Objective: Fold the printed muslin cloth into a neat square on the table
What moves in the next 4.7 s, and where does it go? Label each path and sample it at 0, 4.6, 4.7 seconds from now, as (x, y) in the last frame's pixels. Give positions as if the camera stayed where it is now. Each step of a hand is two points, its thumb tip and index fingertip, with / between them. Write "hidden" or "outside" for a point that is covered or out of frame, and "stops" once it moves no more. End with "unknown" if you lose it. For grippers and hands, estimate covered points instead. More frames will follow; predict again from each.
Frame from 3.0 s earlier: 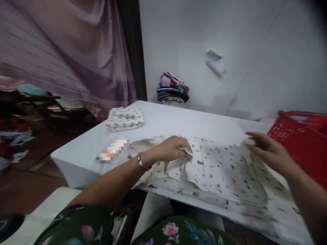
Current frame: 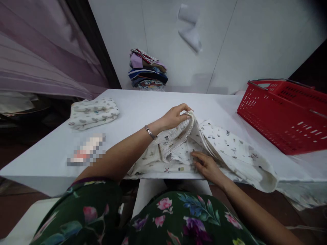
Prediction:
large white printed muslin cloth: (197, 151) (167, 129) (166, 128)
right hand: (194, 162)/(189, 156) (278, 150)/(277, 156) (276, 149)/(275, 152)

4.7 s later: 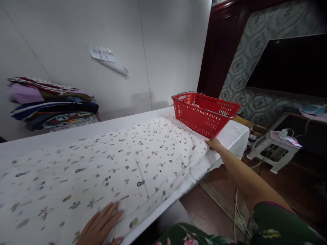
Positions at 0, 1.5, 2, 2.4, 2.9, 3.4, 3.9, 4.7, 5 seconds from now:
large white printed muslin cloth: (110, 172) (117, 178) (94, 191) (88, 201) (68, 214) (75, 210) (75, 209) (75, 212) (77, 210)
right hand: (207, 141)/(208, 143) (143, 196)/(141, 190) (14, 239)/outside outside outside outside outside outside outside

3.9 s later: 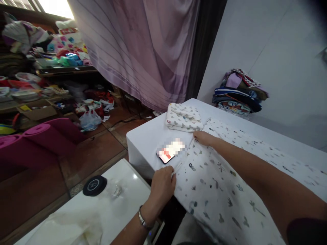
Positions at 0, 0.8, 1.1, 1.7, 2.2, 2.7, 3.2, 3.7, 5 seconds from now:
large white printed muslin cloth: (248, 187) (244, 187) (244, 186) (245, 179) (233, 172) (234, 171) (242, 174) (241, 176) (230, 170)
left hand: (172, 174)/(173, 175) (167, 173)/(168, 174) (167, 173)/(169, 173) (184, 169)/(187, 164) stops
right hand: (197, 139)/(195, 140) (195, 139)/(192, 140) (196, 139)/(193, 139) (213, 128)/(209, 128) (208, 122)/(206, 122) (208, 121)/(206, 120) (203, 130)/(200, 131) (202, 129)/(200, 129) (213, 119)/(213, 119)

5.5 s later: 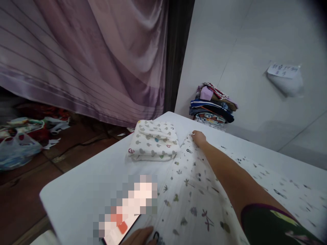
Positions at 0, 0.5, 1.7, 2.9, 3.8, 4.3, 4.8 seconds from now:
large white printed muslin cloth: (222, 204) outside outside (257, 229) (258, 227) (259, 227) (253, 225)
right hand: (193, 136)/(192, 134) (188, 154)/(188, 146) unknown

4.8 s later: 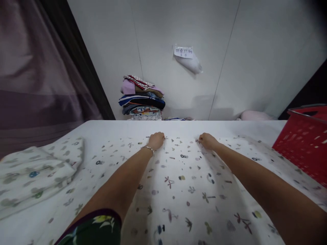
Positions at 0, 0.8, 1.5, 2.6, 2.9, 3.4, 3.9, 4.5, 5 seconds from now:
large white printed muslin cloth: (181, 195) (182, 195) (181, 194) (181, 196) (182, 194) (180, 193) (179, 188) (169, 188) (171, 188)
left hand: (163, 138)/(164, 139) (164, 134)/(163, 136) (167, 139)/(165, 140) (166, 133)/(163, 134) (166, 136)/(164, 136) (173, 139)/(172, 135) (181, 148)/(177, 141) stops
right hand: (200, 141)/(199, 141) (200, 135)/(199, 137) (196, 139)/(195, 139) (197, 134)/(197, 135) (197, 136)/(195, 136) (186, 144)/(186, 139) (214, 146)/(215, 139) (228, 142)/(229, 138) (233, 140)/(234, 137)

